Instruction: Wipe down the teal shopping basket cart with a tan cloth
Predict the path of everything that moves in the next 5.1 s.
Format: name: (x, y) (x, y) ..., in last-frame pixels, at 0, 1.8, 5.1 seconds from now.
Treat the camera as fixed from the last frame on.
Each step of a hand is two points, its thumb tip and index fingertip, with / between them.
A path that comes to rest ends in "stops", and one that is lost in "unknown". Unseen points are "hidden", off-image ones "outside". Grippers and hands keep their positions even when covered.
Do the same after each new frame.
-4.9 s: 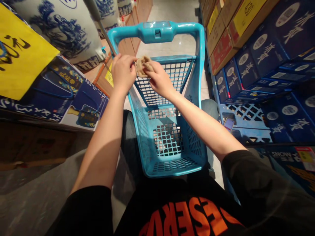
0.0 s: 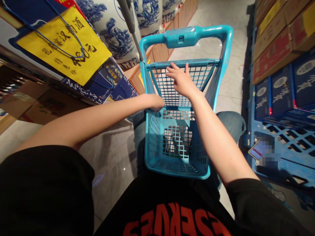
right hand: (169, 82)/(161, 75) (170, 76)/(170, 79) (176, 96)/(177, 100)

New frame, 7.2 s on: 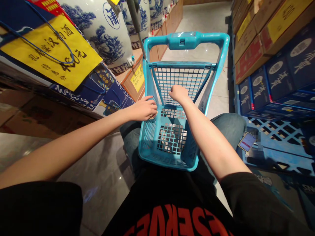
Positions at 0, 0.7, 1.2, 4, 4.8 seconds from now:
teal shopping basket cart: (175, 110) (174, 103) (184, 101) (192, 103) (196, 101)
tan cloth: (152, 115) (153, 107) (162, 108) (185, 80) (169, 93)
left hand: (153, 115)/(152, 118) (153, 106)/(153, 109) (162, 106)/(163, 109) (162, 90)/(162, 89) (162, 90)/(162, 95)
right hand: (171, 93)/(171, 92) (172, 94)/(172, 93) (183, 91)/(184, 91) (181, 77)/(187, 74) (171, 88)/(175, 86)

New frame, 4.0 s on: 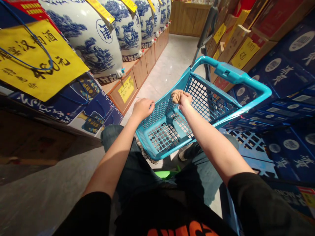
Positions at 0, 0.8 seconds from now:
tan cloth: (176, 97) (161, 108)
right hand: (172, 93)/(178, 92) (164, 103)/(167, 102)

